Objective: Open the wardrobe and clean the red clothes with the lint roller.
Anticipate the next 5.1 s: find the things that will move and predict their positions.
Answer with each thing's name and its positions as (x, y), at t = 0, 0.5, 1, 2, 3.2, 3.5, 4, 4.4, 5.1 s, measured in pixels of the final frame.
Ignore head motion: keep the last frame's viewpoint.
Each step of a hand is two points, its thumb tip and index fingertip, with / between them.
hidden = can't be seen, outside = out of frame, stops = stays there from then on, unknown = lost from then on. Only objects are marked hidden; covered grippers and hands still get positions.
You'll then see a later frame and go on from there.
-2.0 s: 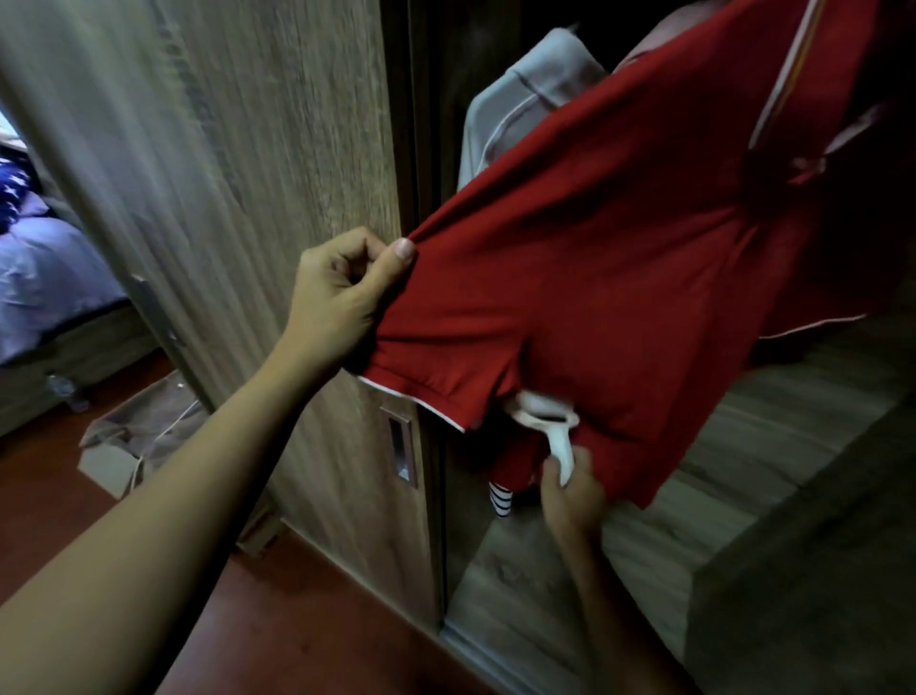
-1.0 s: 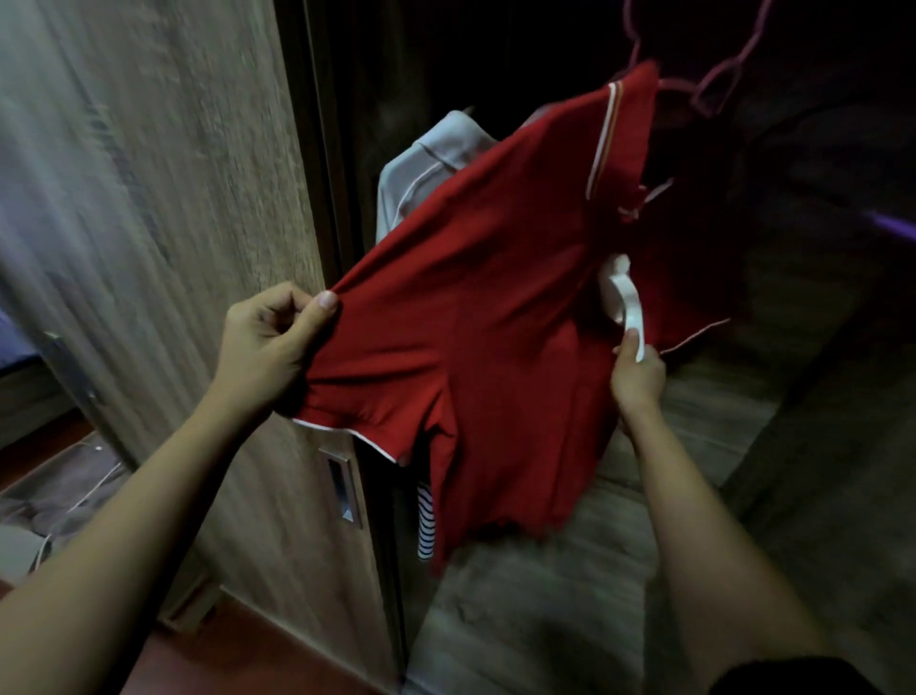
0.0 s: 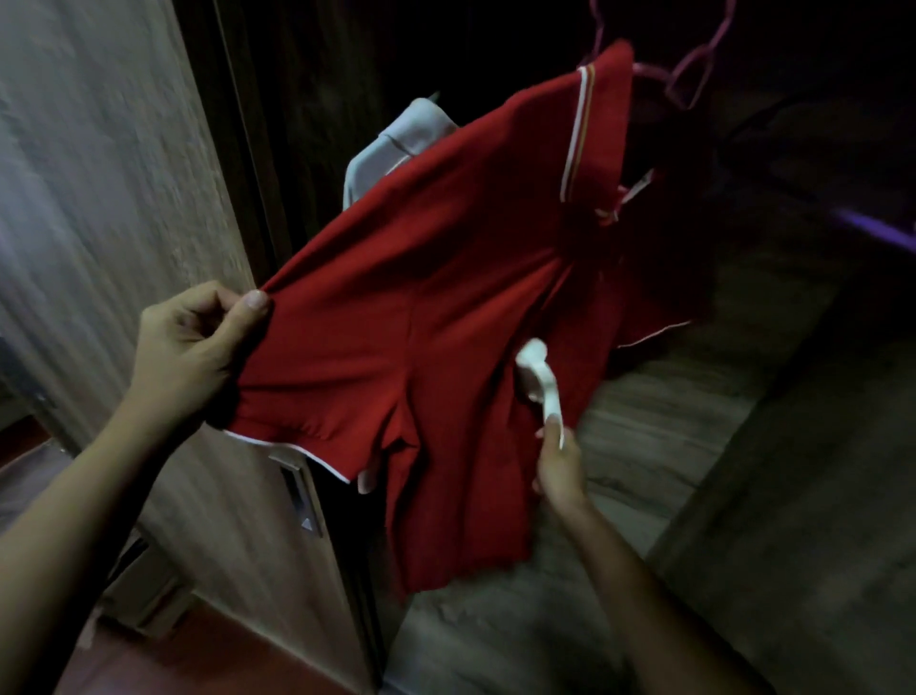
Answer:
white lint roller: (540, 381) (512, 439) (594, 351) (469, 449) (354, 416) (501, 198) (483, 362) (456, 422) (539, 273)
red polo shirt with white trim: (472, 315) (473, 308) (476, 317) (470, 305) (477, 330) (449, 326) (479, 290) (469, 299) (472, 309)
right hand: (556, 405)/(538, 429) (530, 482)/(516, 495) (589, 405)/(580, 417) (489, 467)/(494, 477) (379, 465)/(391, 468) (512, 292)/(507, 306) (496, 411)/(498, 422) (454, 468)/(462, 483) (545, 341)/(543, 354)

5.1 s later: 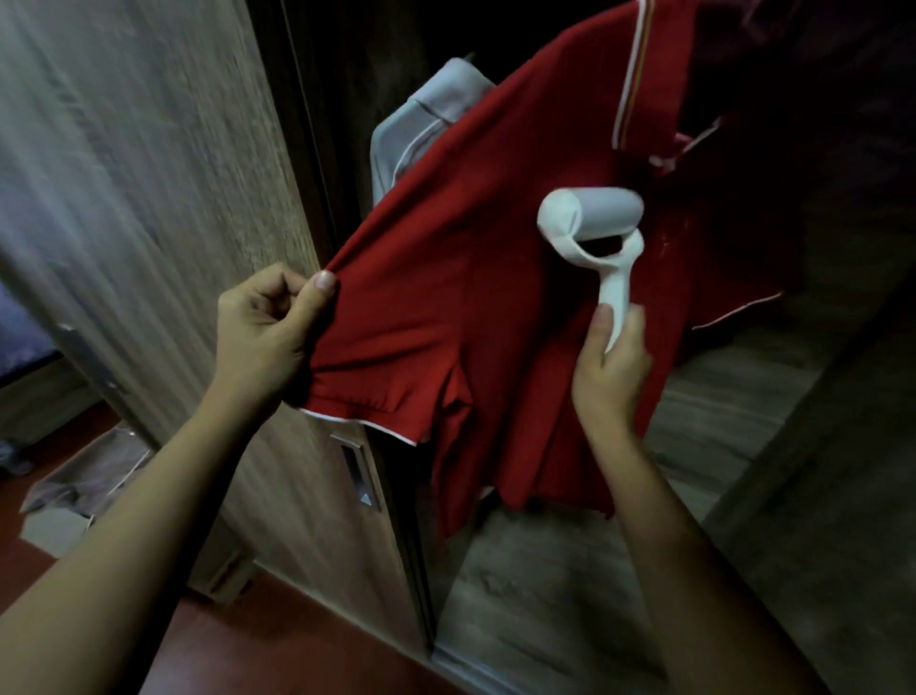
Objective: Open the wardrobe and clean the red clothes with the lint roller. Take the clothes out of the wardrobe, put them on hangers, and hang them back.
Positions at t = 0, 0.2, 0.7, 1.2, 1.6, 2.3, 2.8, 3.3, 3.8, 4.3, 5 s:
white lint roller: (595, 241) (538, 373) (626, 332) (742, 322) outside hidden hidden hidden hidden hidden hidden
red polo shirt with white trim: (537, 279) (557, 265) (580, 286) (684, 352) (874, 98) stops
left hand: (327, 271)/(314, 309) (326, 274)/(315, 310) (402, 350)/(400, 378) (615, 447)/(580, 447) (713, 599)/(679, 486) unknown
right hand: (607, 312)/(602, 325) (557, 420)/(564, 429) (667, 394)/(658, 405) (822, 427)/(818, 454) outside unknown

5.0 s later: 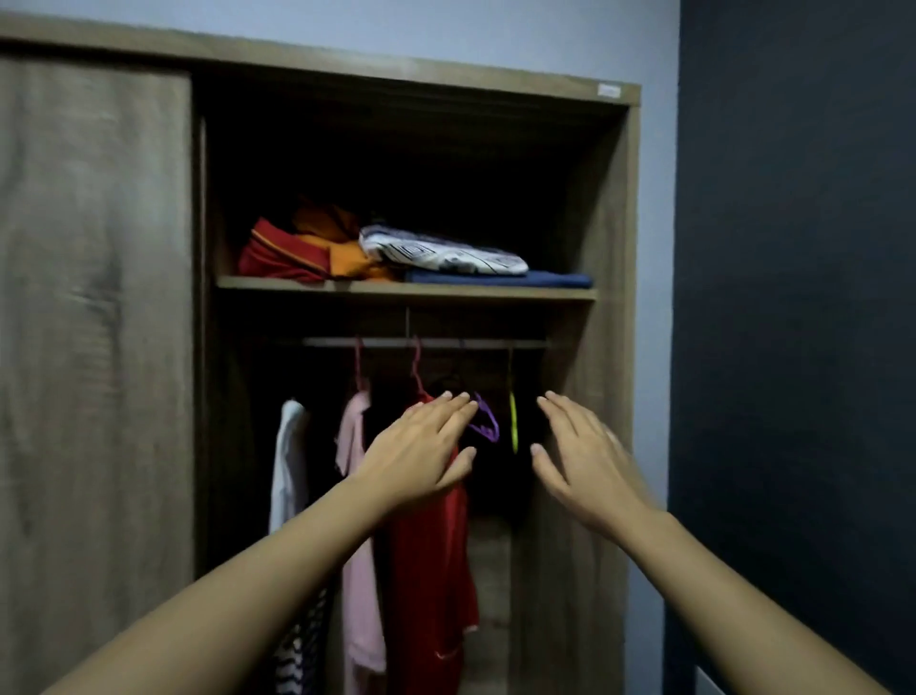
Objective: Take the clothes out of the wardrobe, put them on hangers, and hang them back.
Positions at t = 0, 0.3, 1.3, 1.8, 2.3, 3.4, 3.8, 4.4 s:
folded black-and-white patterned cloth: (444, 254) (444, 254) (446, 251) (445, 247) (518, 246) (516, 260) stops
orange T-shirt: (338, 246) (338, 246) (338, 246) (338, 246) (338, 246) (378, 260) (378, 243) (389, 268)
left hand: (470, 453)/(461, 420) (418, 346)/(414, 316) (421, 260)/(432, 223) (419, 255)/(417, 248) (491, 259)/(492, 244) (388, 288)/(389, 246) (385, 224)/(402, 207) (397, 287)/(415, 249)
right hand: (534, 446)/(538, 390) (497, 363)/(502, 330) (470, 267)/(452, 239) (468, 266)/(450, 239) (551, 254)/(519, 232) (458, 318)/(436, 246) (462, 303)/(438, 252) (466, 302)/(443, 248)

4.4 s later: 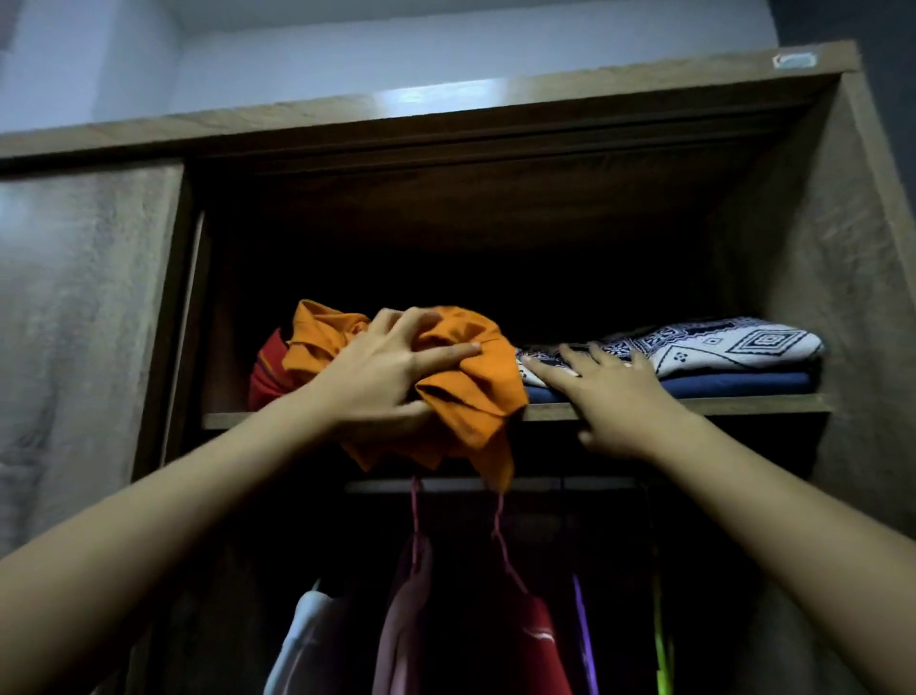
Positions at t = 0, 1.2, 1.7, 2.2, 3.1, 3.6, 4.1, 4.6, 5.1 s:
left hand: (453, 412)/(480, 348) outside outside unknown
right hand: (571, 426)/(525, 343) outside outside outside outside unknown

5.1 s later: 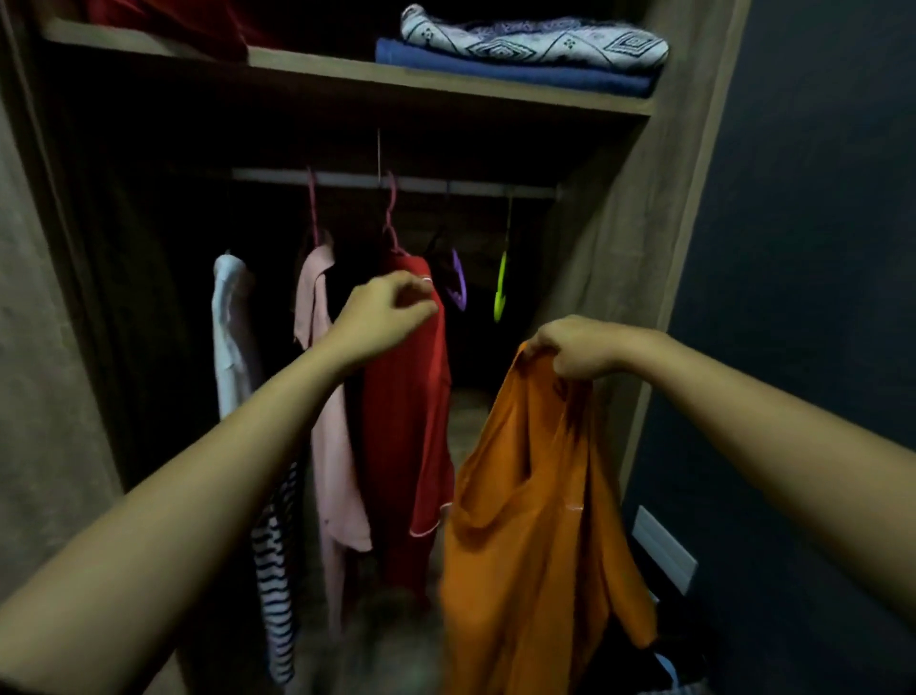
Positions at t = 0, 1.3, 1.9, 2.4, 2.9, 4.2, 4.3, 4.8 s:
orange T-shirt: (537, 530) (509, 488) (483, 611) (516, 694) (486, 655) (346, 660) (358, 660) (477, 598)
purple hanger: (458, 281) (385, 314) (401, 472) (381, 388) (461, 393) (386, 390) (426, 389) (506, 345)
left hand: (439, 302)/(434, 288) (334, 367)/(354, 377) (302, 492)/(291, 541) (382, 594)/(371, 538) (282, 584)/(302, 558) (264, 438)/(256, 455) (318, 427)/(307, 431) (428, 342)/(416, 350)
right hand: (559, 361)/(519, 357) (545, 359)/(523, 332) (441, 414)/(401, 379) (417, 347)/(441, 333) (512, 372)/(515, 357) (460, 409)/(457, 384) (433, 414)/(436, 394) (488, 363)/(491, 369)

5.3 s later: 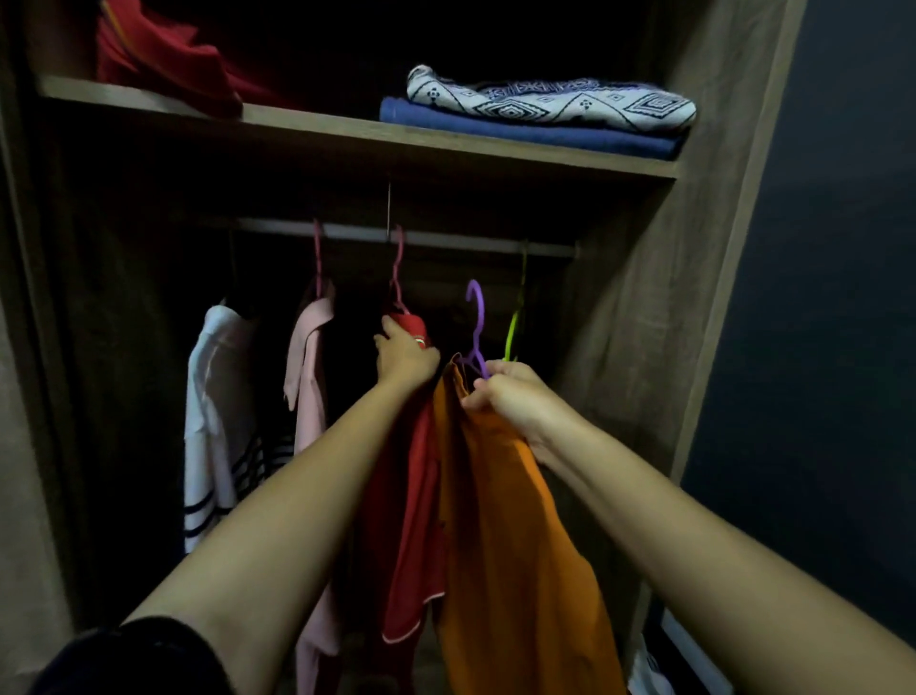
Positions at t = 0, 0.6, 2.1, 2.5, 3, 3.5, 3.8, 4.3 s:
red polo shirt with white trim: (408, 502) (366, 460) (167, 510) stops
orange T-shirt: (515, 559) (442, 469) (452, 383) stops
purple hanger: (477, 348) (457, 241) hidden hidden hidden hidden hidden hidden
red shirt with yellow-striped collar: (179, 60) (179, 60) (179, 60) (252, 57) (286, 217) outside outside outside
left hand: (429, 350)/(381, 321) (392, 352)/(378, 337) (291, 91)/(247, 10) (223, 82)/outside (103, 79)/outside (238, 544)/(237, 502) (157, 557)/(230, 511) (219, 649)/(263, 603)
right hand: (469, 404)/(461, 377) (446, 274)/(440, 272) (387, 179)/(412, 125) (375, 184)/(404, 94) (313, 42)/outside (399, 456)/(391, 442) (387, 583)/(322, 554) (492, 461)/(453, 442)

